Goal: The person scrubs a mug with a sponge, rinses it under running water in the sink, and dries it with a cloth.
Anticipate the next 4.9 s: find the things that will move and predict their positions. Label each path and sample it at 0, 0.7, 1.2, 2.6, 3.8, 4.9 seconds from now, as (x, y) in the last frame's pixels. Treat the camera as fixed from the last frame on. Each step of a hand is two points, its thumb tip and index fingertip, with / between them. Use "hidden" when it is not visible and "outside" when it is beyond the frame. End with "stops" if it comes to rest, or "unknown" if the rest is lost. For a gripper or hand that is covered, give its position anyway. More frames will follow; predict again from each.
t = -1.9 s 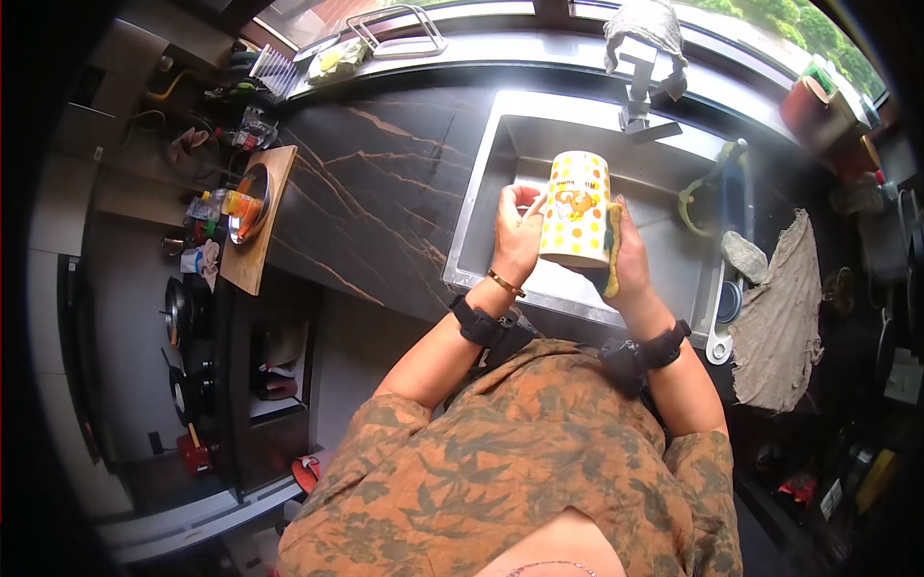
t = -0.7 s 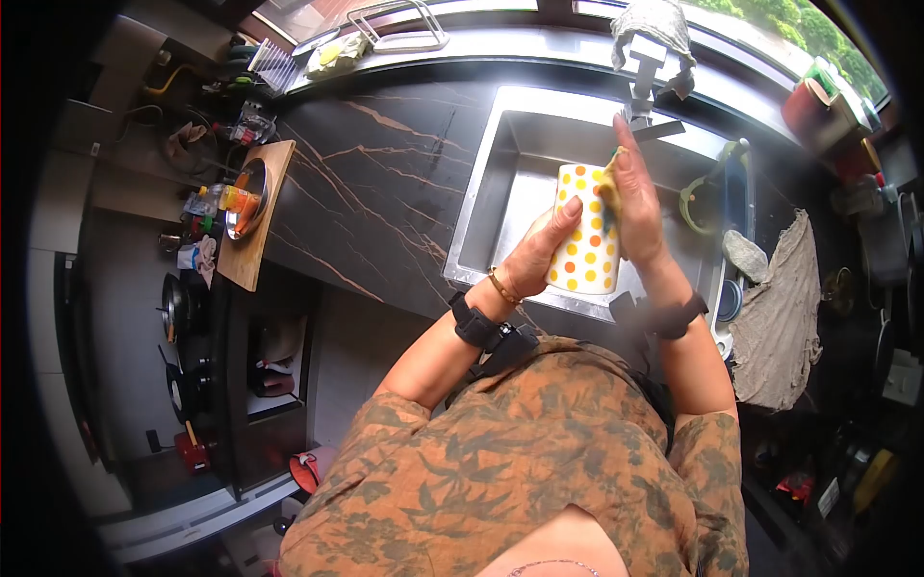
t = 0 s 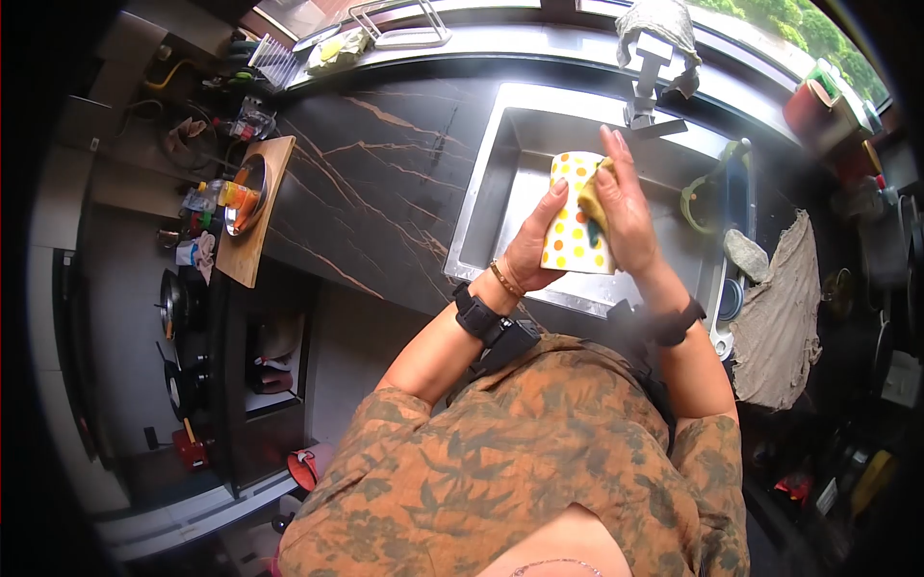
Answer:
white mug with yellow and orange polka dots: (577, 213) (600, 237) (599, 235) (578, 234) (587, 232) (562, 217)
yellow and green sponge: (592, 201) (639, 179) (613, 181) (597, 230) (604, 184) (624, 219)
left hand: (558, 183)/(600, 183) (614, 278)/(612, 205) (619, 274)/(605, 191) (600, 267)/(578, 194) (605, 273)/(585, 195) (577, 217)/(574, 187)
right hand: (603, 174)/(606, 132) (646, 152)/(619, 135) (625, 220)/(623, 188) (592, 265)/(598, 223) (654, 187)/(591, 162) (606, 213)/(615, 190)

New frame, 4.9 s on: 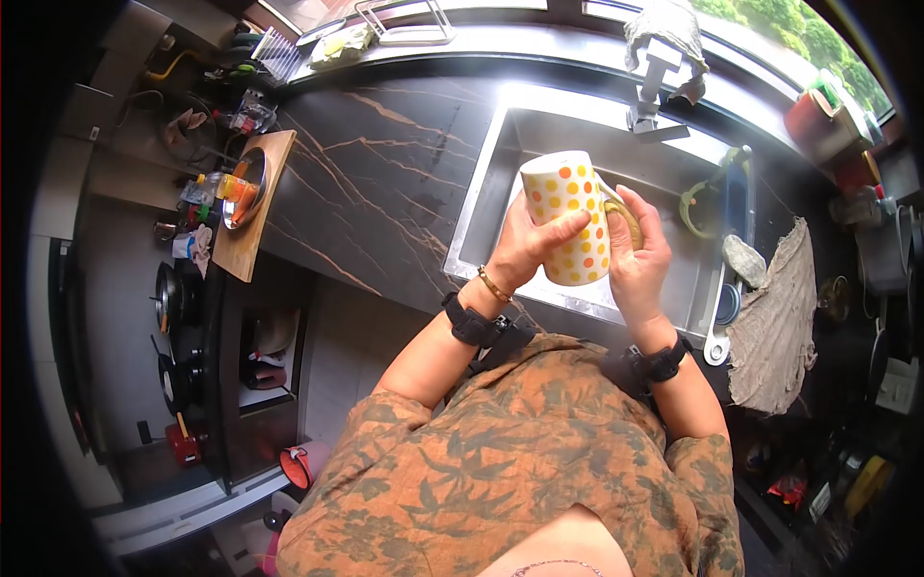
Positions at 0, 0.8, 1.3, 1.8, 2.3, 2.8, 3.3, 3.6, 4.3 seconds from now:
white mug with yellow and orange polka dots: (567, 218) (572, 230) (579, 245) (567, 244) (571, 247) (564, 225) (567, 208) (564, 189) (582, 214)
yellow and green sponge: (628, 222) (631, 239) (619, 254) (610, 236) (610, 189) (610, 211) (610, 203) (581, 265) hidden
left hand: (583, 219)/(579, 189) (575, 206)/(584, 200) (586, 222)/(601, 212) (575, 224)/(589, 210) (574, 224)/(592, 211) (567, 205)/(590, 194) (571, 195)/(567, 176) (578, 184)/(565, 163) (576, 191)/(599, 188)
right hand: (610, 216)/(619, 193) (642, 253)/(645, 237) (623, 254)/(621, 233) (613, 233)/(618, 220) (612, 189)/(602, 179) (620, 225)/(588, 202) (621, 208)/(588, 191) (626, 213)/(589, 194) (543, 266)/(558, 207)

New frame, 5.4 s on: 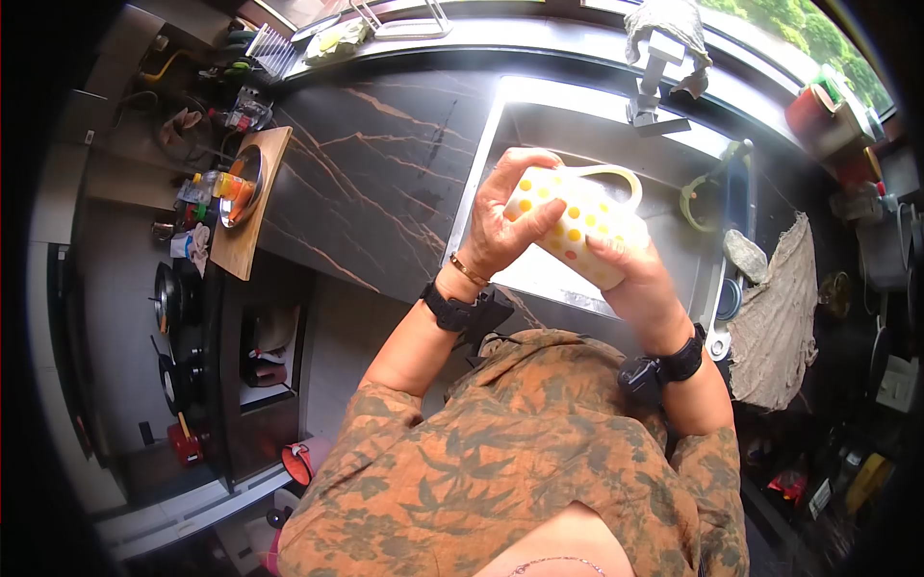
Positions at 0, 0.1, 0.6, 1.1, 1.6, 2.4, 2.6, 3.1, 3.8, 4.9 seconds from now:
white mug with yellow and orange polka dots: (573, 221) (578, 229) (590, 221) (587, 226) (597, 224) (588, 219) (592, 219) (600, 230) (607, 217) (616, 226)
left hand: (562, 208)/(556, 165) (559, 204)/(559, 172) (559, 181)/(559, 175) (569, 235)/(557, 173) (561, 191)/(561, 178) (571, 187)/(557, 174) (576, 186)/(562, 175) (598, 259)/(590, 183) (594, 199)/(577, 169) (610, 203)/(592, 176)
right hand: (594, 239)/(577, 200) (588, 262)/(570, 216) (561, 263)/(564, 219) (601, 238)/(595, 201) (578, 269)/(578, 223) (577, 246)/(580, 216) (594, 231)/(587, 210) (625, 218)/(603, 205) (619, 218)/(612, 204) (609, 272)/(593, 221)

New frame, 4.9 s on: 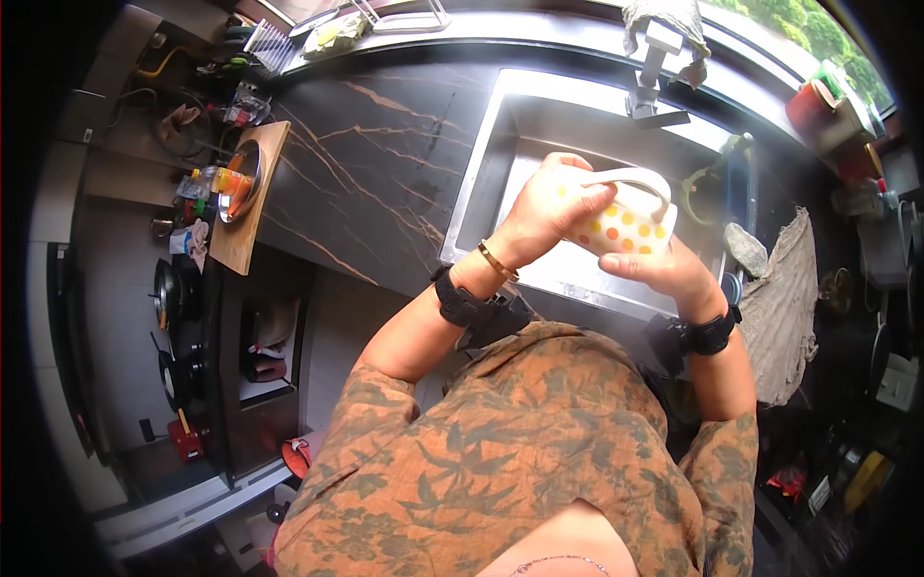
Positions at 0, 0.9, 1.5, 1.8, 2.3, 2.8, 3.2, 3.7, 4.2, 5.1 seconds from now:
white mug with yellow and orange polka dots: (614, 216) (615, 197) (618, 218) (618, 190) (624, 210) (621, 192) (615, 188) (614, 208) (619, 191) (617, 206)
left hand: (608, 192)/(590, 166) (608, 182)/(588, 148) (598, 171)/(597, 165) (614, 201)/(587, 139) (603, 167)/(596, 166) (617, 181)/(601, 152) (613, 181)/(587, 138) (589, 159)/(594, 165) (625, 239)/(603, 137) (610, 175)/(597, 162)
right hand: (606, 262)/(590, 211) (616, 231)/(610, 185) (594, 260)/(596, 202) (637, 202)/(622, 174) (605, 256)/(602, 199) (628, 209)/(608, 177) (618, 212)/(613, 179) (594, 240)/(590, 189) (691, 167)/(622, 160) (617, 228)/(602, 195)

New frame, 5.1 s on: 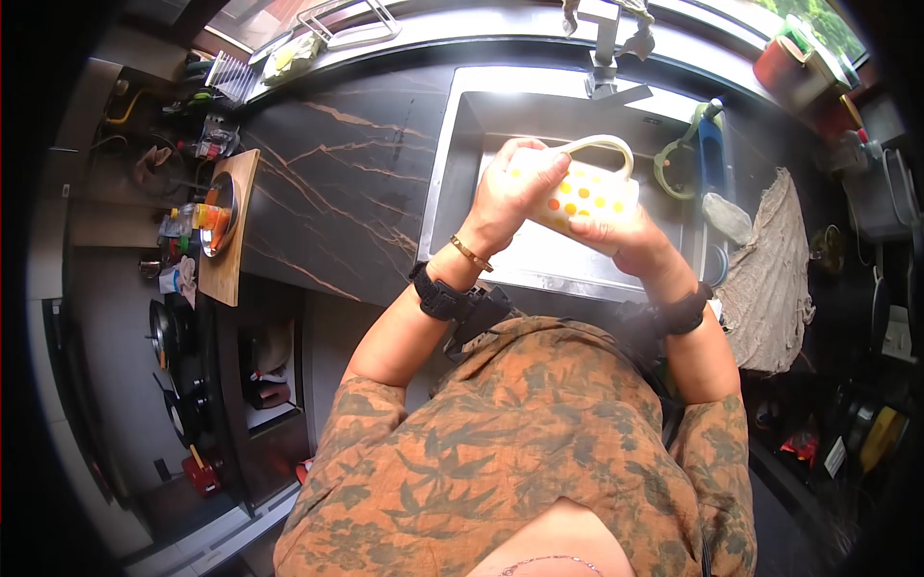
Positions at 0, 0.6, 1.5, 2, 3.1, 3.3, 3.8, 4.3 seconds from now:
white mug with yellow and orange polka dots: (573, 195) (572, 187) (570, 214) (566, 182) (534, 163) (530, 172) (562, 196) (589, 210)
yellow and green sponge: hidden hidden hidden hidden (596, 207) (631, 162) (570, 156) (604, 140)
left hand: (562, 163)/(550, 151) (573, 194)/(545, 130) (546, 175)/(546, 165) (574, 206)/(525, 133) (511, 147)/(524, 152) (510, 154)/(516, 161) (528, 159)/(543, 183) (558, 173)/(574, 189)
right hand: (573, 219)/(556, 186) (599, 178)/(573, 164) (555, 253)/(534, 212) (606, 163)/(575, 159) (606, 160)/(585, 170) (648, 149)/(628, 149) (577, 156)/(584, 120) (616, 140)/(588, 134)

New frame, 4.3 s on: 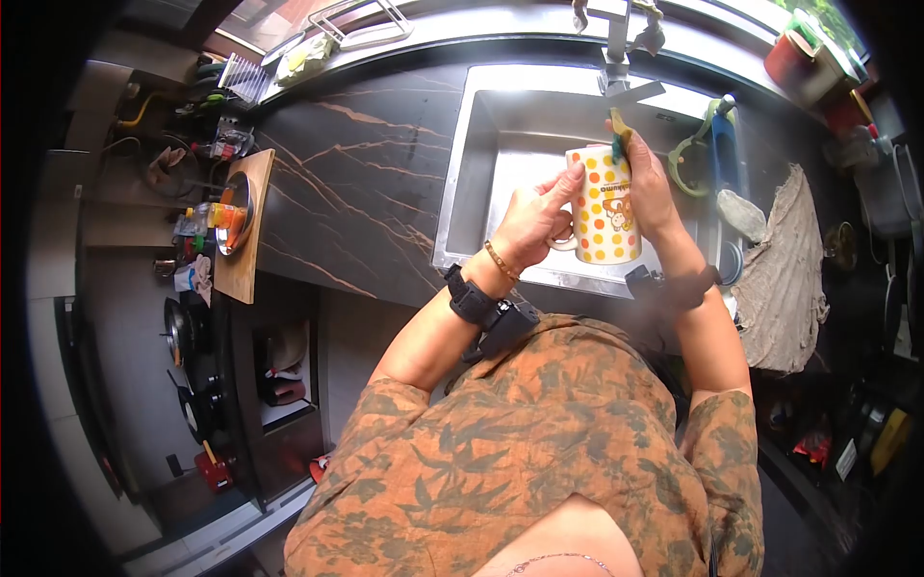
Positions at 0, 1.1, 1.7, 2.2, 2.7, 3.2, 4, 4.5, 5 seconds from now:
white mug with yellow and orange polka dots: (603, 205) (579, 172) (585, 153) (575, 155) (576, 150) (565, 147) (560, 146) (578, 152) (572, 142)
yellow and green sponge: (618, 136) (626, 159) (616, 232) (623, 161) (634, 172) (613, 194) (578, 199) (629, 188) (609, 195)
left hand: (572, 168)/(588, 185) (532, 142)/(570, 151) (535, 145)/(548, 126) (531, 151)/(545, 135) (535, 141)/(528, 118) (521, 147)/(529, 134) (515, 149)/(527, 137) (541, 151)/(521, 106) (551, 151)/(519, 114)
right hand: (630, 136)/(601, 130) (634, 166)/(591, 154) (606, 192)/(586, 187) (621, 158)/(620, 137) (608, 181)/(621, 168) (591, 220)/(613, 182) (608, 210)/(586, 184) (646, 162)/(619, 172) (618, 178)/(597, 186)

